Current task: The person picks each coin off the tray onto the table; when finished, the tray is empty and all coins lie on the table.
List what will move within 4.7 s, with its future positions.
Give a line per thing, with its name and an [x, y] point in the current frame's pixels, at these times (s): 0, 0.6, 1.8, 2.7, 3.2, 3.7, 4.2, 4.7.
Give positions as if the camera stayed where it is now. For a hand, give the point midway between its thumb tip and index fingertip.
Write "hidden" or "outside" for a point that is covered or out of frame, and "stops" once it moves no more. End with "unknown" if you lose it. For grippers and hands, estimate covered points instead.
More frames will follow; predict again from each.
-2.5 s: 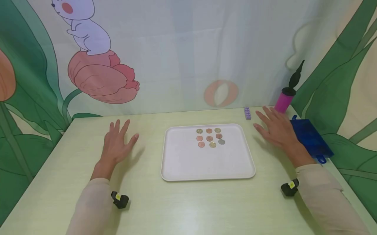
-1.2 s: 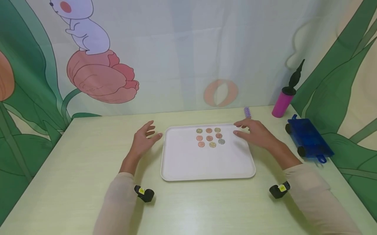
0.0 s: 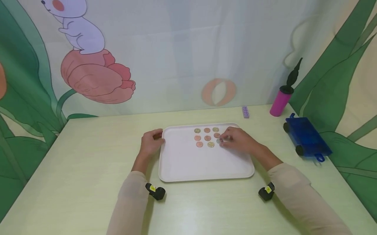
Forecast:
silver coin: [219, 141] [219, 141] [220, 140] [223, 139] [225, 137] [231, 131] [237, 127] [248, 126]
right hand: [218, 140] [218, 140] [217, 141] [218, 139] [222, 136] [227, 130] [232, 127] [242, 126]

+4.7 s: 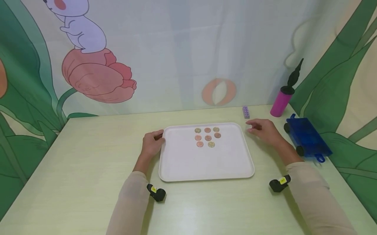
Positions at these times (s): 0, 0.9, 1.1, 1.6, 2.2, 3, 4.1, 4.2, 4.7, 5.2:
right hand: [243, 126] [244, 129] [243, 128] [243, 126] [243, 126] [242, 126] [237, 125] [234, 125] [221, 130] [217, 134]

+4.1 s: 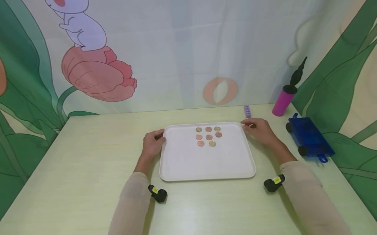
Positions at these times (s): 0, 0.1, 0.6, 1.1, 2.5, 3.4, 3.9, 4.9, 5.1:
copper coin: [219, 134] [219, 134] [219, 134] [219, 134] [220, 136] [221, 136] [224, 135] [237, 128] [243, 126]
right hand: [238, 124] [236, 124] [222, 129] [218, 133] [217, 134] [218, 135] [220, 134] [232, 127] [238, 125]

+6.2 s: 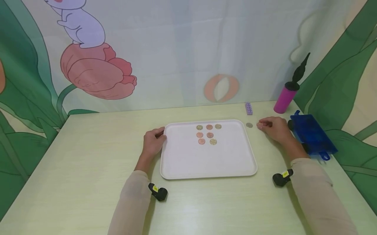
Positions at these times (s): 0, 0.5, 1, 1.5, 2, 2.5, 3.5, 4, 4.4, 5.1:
right hand: [253, 123] [253, 123] [252, 122] [252, 123] [253, 121] [252, 124] [228, 121] [219, 124] stops

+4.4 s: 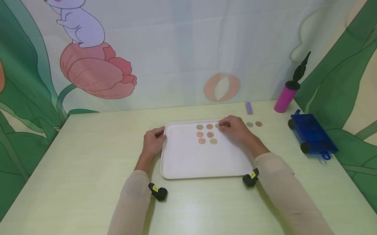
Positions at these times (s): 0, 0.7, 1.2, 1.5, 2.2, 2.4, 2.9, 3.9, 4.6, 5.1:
gold coin: [218, 126] [218, 126] [220, 126] [220, 126] [221, 125] [224, 124] [226, 125] [242, 121] [267, 120] [268, 123]
right hand: [217, 125] [217, 125] [217, 125] [217, 126] [217, 125] [219, 124] [222, 125] [237, 121] [259, 119] [261, 121]

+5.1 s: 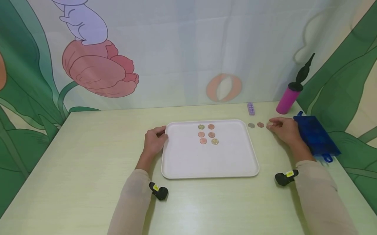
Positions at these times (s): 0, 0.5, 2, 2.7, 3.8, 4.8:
right hand: [262, 122] [262, 122] [262, 122] [256, 120] [215, 137] [213, 140]

